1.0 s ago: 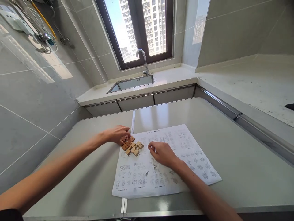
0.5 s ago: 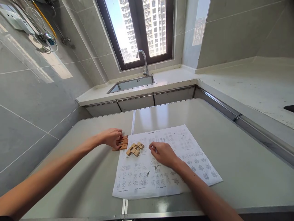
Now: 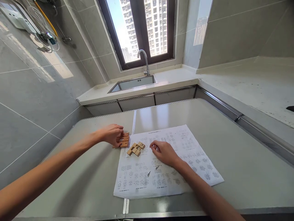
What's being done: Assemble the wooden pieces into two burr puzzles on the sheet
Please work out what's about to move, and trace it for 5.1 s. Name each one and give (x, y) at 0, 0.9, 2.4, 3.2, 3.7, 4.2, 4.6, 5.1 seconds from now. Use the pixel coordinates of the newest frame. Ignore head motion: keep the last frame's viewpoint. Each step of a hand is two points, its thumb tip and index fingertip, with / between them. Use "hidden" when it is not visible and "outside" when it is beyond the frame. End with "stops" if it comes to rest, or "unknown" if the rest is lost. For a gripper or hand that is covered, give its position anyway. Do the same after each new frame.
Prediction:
dark wooden slotted piece: (122, 145) (158, 148) (164, 142) (156, 134) (153, 132) (155, 133) (152, 132) (152, 133)
dark wooden cross-notched piece: (124, 140) (165, 148) (184, 132) (167, 131) (160, 135) (158, 137) (159, 137) (154, 135)
dark wooden C-notched piece: (124, 135) (167, 157) (174, 145) (171, 152) (170, 156) stops
left hand: (119, 144)/(118, 140) (158, 142)/(159, 140) (163, 146)/(166, 156) (156, 140)/(159, 147) (153, 138)/(156, 137) (152, 137)/(158, 132) (150, 136)/(153, 130) (151, 139)/(153, 129)
right hand: (153, 147)/(151, 150) (156, 136)/(156, 141) (186, 123)/(186, 130) (166, 127)/(163, 131) (158, 135)/(155, 140) (157, 137)/(155, 143) (159, 132)/(154, 141) (158, 135)/(158, 143)

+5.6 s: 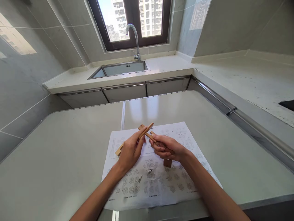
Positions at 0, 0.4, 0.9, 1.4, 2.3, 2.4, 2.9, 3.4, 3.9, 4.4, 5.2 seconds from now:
dark wooden slotted piece: (146, 131) (142, 128) (156, 137) (162, 143) (141, 129) (144, 130) (147, 133) (148, 134) (145, 133) (145, 135) (146, 137)
dark wooden cross-notched piece: (148, 134) (147, 132) (154, 141) (160, 145) (138, 130) (141, 133) (146, 139) (144, 142) (145, 142) (147, 143) (148, 142)
dark wooden C-notched piece: (168, 161) (169, 159) (169, 147) (172, 134) (163, 119) (162, 121) (155, 127) (156, 130) (152, 131) (150, 133) (150, 134)
left hand: (143, 138)/(146, 127) (140, 134)/(142, 124) (148, 140)/(156, 135) (155, 146)/(164, 141) (135, 132)/(141, 128) (139, 134)/(144, 128) (143, 136)/(147, 131) (142, 136)/(146, 133) (140, 136)/(143, 131) (144, 144)/(145, 128) (152, 152)/(144, 127)
right hand: (153, 135)/(152, 144) (158, 127)/(152, 140) (176, 120)/(175, 126) (169, 122)/(170, 127) (167, 121)/(167, 124) (166, 123)/(165, 125) (159, 129)/(158, 131) (160, 129)/(158, 130) (156, 133)/(153, 132) (155, 137)/(150, 132) (155, 136)/(151, 134)

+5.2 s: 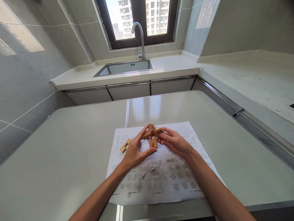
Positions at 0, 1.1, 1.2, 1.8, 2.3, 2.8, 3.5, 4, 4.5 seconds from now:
dark wooden slotted piece: (151, 134) (151, 135) (152, 134) (155, 130) (171, 119) (175, 120) (179, 121) (178, 122) (177, 121)
dark wooden cross-notched piece: (153, 139) (155, 141) (155, 141) (156, 132) (171, 119) (175, 120) (178, 121) (177, 123) (175, 122)
dark wooden C-notched piece: (154, 131) (152, 133) (151, 133) (153, 129) (170, 119) (175, 120) (178, 121) (177, 123) (175, 122)
left hand: (157, 149)/(149, 125) (151, 140)/(149, 126) (159, 152)/(151, 126) (154, 142)/(147, 123) (172, 184)/(176, 156) (170, 172)/(173, 149) (168, 170)/(172, 148) (168, 170)/(172, 149) (143, 150)/(144, 140)
right hand: (160, 134)/(156, 131) (158, 134)/(154, 131) (158, 135)/(153, 131) (160, 132)/(156, 129) (174, 121)/(177, 122) (177, 120)/(179, 122) (180, 122)/(183, 123) (181, 121)/(183, 122) (170, 128)/(172, 129)

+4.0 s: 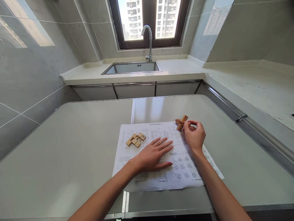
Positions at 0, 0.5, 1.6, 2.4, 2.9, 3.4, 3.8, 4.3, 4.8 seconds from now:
light wooden notched block: (131, 139) hidden (142, 140) (144, 140) (146, 145) (147, 144) (146, 143) (138, 132) (141, 134)
light wooden notched block: (140, 141) hidden (151, 142) (150, 143) (150, 146) (146, 140) (145, 140) (138, 131) (140, 132)
light wooden notched block: (136, 139) (136, 139) (136, 139) (136, 139) (136, 139) (136, 139) (136, 139) (136, 139) (143, 126)
left hand: (173, 166)/(177, 147) (149, 146)/(150, 137) (146, 151)/(146, 136) (148, 153)/(146, 137) (150, 154)/(151, 144) (150, 156)/(149, 139) (150, 155)/(149, 137) (143, 140)/(139, 129) (146, 143)/(141, 131)
right hand: (186, 122)/(188, 122) (177, 126)/(179, 128) (151, 151)/(150, 134) (146, 153)/(153, 140) (145, 154)/(152, 146) (150, 140)/(149, 143) (151, 137)/(150, 140) (148, 146)/(148, 139) (148, 144)/(150, 141)

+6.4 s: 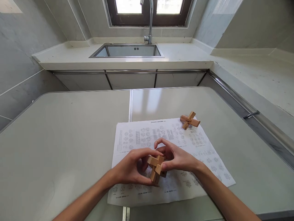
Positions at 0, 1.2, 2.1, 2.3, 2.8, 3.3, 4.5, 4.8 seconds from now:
light wooden notched block: (156, 170) (152, 155) (175, 124) stops
light wooden notched block: (155, 163) (148, 153) (175, 125) stops
light wooden notched block: (159, 169) (155, 154) (176, 127) stops
left hand: (157, 186)/(163, 159) (153, 166)/(155, 144) (150, 148)/(150, 139) (150, 148)/(150, 141) (151, 150)/(152, 146) (152, 152)/(152, 154) stops
right hand: (161, 170)/(156, 151) (157, 150)/(160, 159) (175, 124)/(177, 128) (175, 124)/(177, 128) (171, 126)/(170, 131) (153, 144)/(156, 149) stops

